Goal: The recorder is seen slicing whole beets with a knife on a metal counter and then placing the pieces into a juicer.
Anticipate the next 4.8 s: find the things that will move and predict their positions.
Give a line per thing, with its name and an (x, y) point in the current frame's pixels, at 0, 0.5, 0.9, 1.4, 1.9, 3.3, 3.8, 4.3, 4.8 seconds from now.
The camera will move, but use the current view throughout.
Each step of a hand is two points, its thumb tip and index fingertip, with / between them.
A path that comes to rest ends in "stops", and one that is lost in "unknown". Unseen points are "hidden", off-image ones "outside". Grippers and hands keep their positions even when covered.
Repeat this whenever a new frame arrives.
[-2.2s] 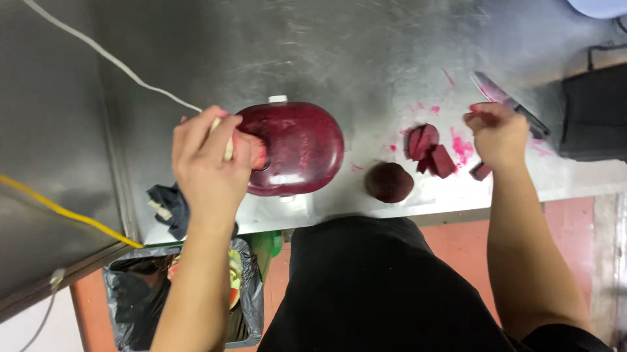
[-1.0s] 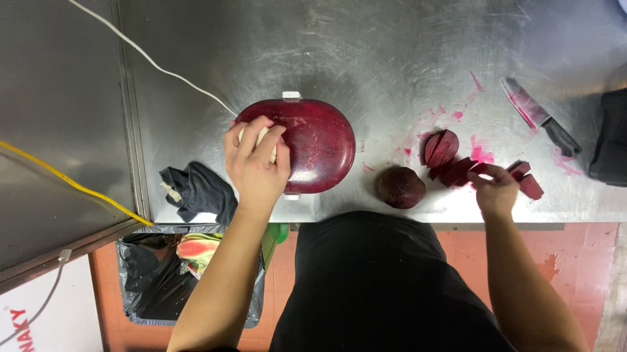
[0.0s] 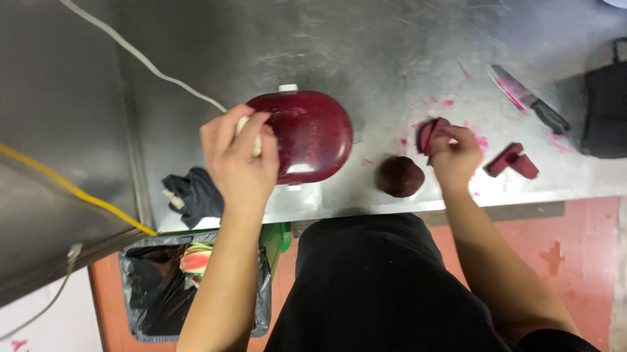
cream juicer pusher: (251, 137) (253, 133) (246, 136) (245, 144) (248, 146) (210, 154) (222, 146) (281, 127) (271, 128)
long curved beet slice: (461, 151) (467, 144) (466, 130) (443, 123) (416, 116) (257, 135) hidden hidden hidden
thin beet slice: (433, 161) (433, 161) (433, 161) (433, 161) (433, 161) (433, 161) (433, 161) (433, 161) (463, 151)
left hand: (266, 130)/(265, 117) (273, 132)/(275, 116) (267, 132)/(269, 119) (267, 140)/(267, 129) (270, 142)/(270, 133) (199, 139)/(189, 123) (202, 137)/(190, 122) (299, 127)/(303, 113) (290, 126)/(292, 114)
right hand: (441, 137)/(444, 133) (450, 145)/(459, 142) (473, 125)/(488, 124) (448, 121)/(468, 115) (423, 117)/(439, 109) (258, 144)/(259, 118) (287, 159)/(277, 139) (443, 159)/(447, 157) (446, 155)/(454, 156)

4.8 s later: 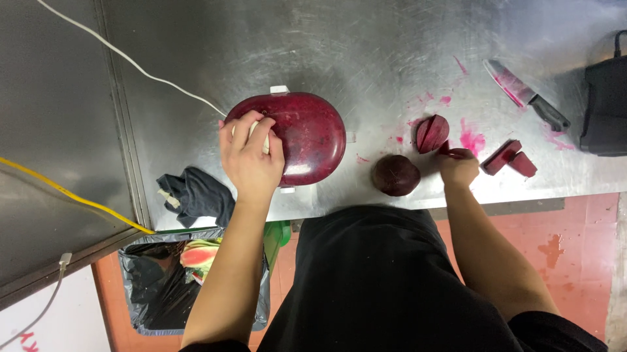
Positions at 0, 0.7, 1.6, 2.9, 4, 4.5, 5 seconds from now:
cream juicer pusher: (252, 137) (241, 137) (257, 146) (215, 162) (235, 157) (230, 158) (231, 165)
thin beet slice: (454, 152) (362, 141) hidden hidden hidden hidden hidden
tapered beet slice: (429, 132) (429, 132) (429, 132) (429, 132) (410, 102) (288, 131) hidden
left hand: (271, 134)/(272, 121) (261, 131)/(262, 119) (279, 143)/(279, 133) (220, 154)/(216, 146) (257, 154)/(256, 142) (256, 158)/(253, 149) (244, 155)/(238, 144)
right hand: (442, 153)/(450, 153) (358, 124)/(368, 109) (451, 129)/(465, 123) (271, 169)/(265, 160) (423, 107)/(432, 100) (304, 142)/(304, 121) (348, 129)/(345, 122)

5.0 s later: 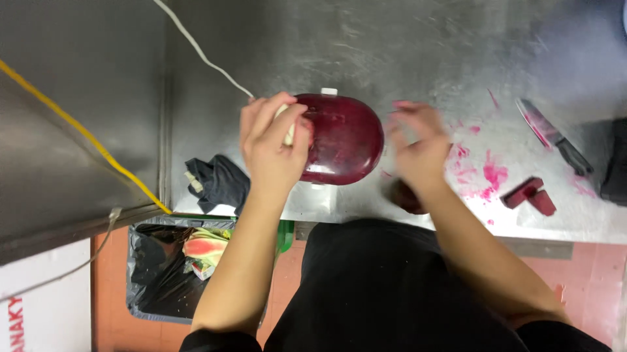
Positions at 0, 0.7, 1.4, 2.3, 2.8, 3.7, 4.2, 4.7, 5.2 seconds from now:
cream juicer pusher: (289, 128) (302, 120) (297, 121) (305, 127) (332, 132) (326, 126) (320, 126) (335, 121) (339, 126)
beet end wedge: (445, 148) (447, 141) (401, 108) hidden hidden hidden hidden hidden hidden
short beet chunk: (542, 202) (542, 202) (542, 202) (542, 202) (555, 211) (447, 142) hidden hidden hidden
long beet stick: (522, 193) (522, 193) (522, 193) (522, 193) (522, 193) (522, 193) (522, 193) (529, 204) (537, 184)
left hand: (303, 121)/(302, 109) (324, 125)/(327, 114) (319, 124)/(322, 114) (318, 122)/(318, 104) (350, 131)/(353, 124) (344, 129)/(346, 121) (314, 118)/(316, 102) (356, 123)/(359, 113) (352, 119)/(354, 108)
right hand: (394, 124)/(393, 116) (442, 143)/(451, 137) (398, 123)/(420, 98) (355, 163)/(362, 151) (550, 205)/(563, 203) (412, 154)/(432, 126) (351, 147)/(365, 109) (542, 190)/(554, 191) (542, 175)/(559, 179)

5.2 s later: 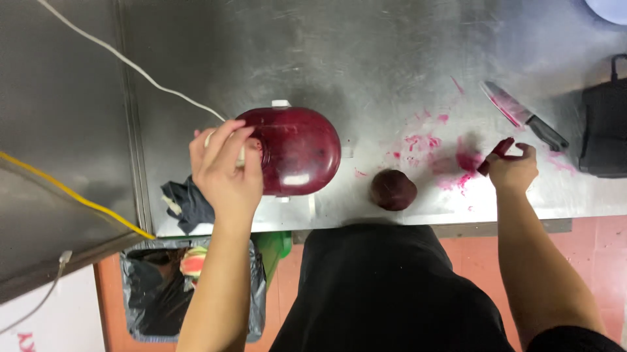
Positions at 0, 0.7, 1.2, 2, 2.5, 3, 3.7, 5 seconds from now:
cream juicer pusher: (235, 149) (216, 147) (217, 148) (222, 146) (207, 160) (191, 172) (228, 154) (250, 160)
long beet stick: (496, 155) (362, 115) (361, 137) (353, 139) (293, 138) hidden hidden hidden
left hand: (250, 138)/(248, 126) (238, 145)/(237, 135) (238, 148)/(239, 135) (241, 147)/(239, 126) (231, 159)/(227, 142) (195, 162)/(182, 145) (248, 150)/(247, 139) (256, 151)/(256, 137)
right hand: (496, 147)/(514, 148) (360, 130)/(376, 83) (358, 148)/(376, 105) (348, 148)/(366, 107) (289, 152)/(302, 105) (269, 166)/(264, 144) (300, 147)/(294, 126) (452, 178)/(462, 159)

